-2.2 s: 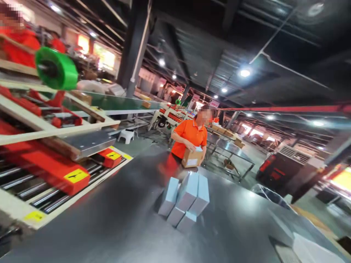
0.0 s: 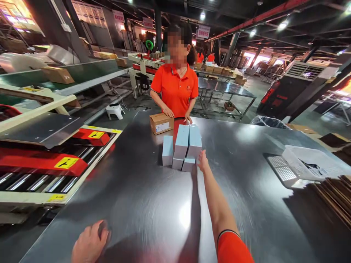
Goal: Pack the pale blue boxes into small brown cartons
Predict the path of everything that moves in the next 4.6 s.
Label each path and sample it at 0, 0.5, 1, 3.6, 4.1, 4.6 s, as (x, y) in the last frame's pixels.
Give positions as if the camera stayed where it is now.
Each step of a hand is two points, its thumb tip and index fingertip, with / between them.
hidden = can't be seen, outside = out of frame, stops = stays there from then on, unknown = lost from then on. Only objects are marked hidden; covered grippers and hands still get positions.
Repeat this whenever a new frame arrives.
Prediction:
large pale blue box: (182, 141) (179, 141) (143, 146) (145, 152) (143, 154) (143, 154)
large pale blue box: (194, 142) (192, 140) (161, 142) (155, 153) stops
pale blue box: (167, 150) (168, 149) (141, 169) (166, 154) stops
pale blue box: (177, 163) (177, 163) (152, 169) (176, 153) stops
pale blue box: (188, 164) (188, 164) (166, 166) (206, 150) stops
right hand: (205, 147)/(199, 149) (195, 145)/(189, 148) (175, 139)/(175, 138) (213, 156)/(214, 154) (213, 173)/(213, 174) (218, 159)/(217, 159)

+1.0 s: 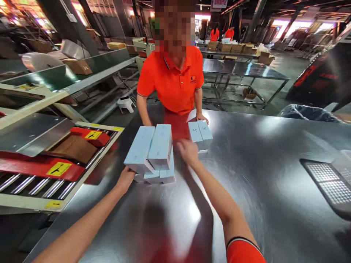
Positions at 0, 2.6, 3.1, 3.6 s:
large pale blue box: (140, 150) (140, 159) (137, 162) (137, 162)
large pale blue box: (161, 146) (152, 162) stops
pale blue box: (139, 177) (164, 163) stops
pale blue box: (152, 176) (177, 163) stops
pale blue box: (167, 174) (218, 157) stops
left hand: (136, 165)/(137, 162) (146, 169)/(144, 155) (182, 182)/(187, 168) (202, 177)/(209, 167)
right hand: (178, 143)/(178, 140) (228, 168)/(229, 162) (227, 189)/(226, 186) (235, 172)/(232, 169)

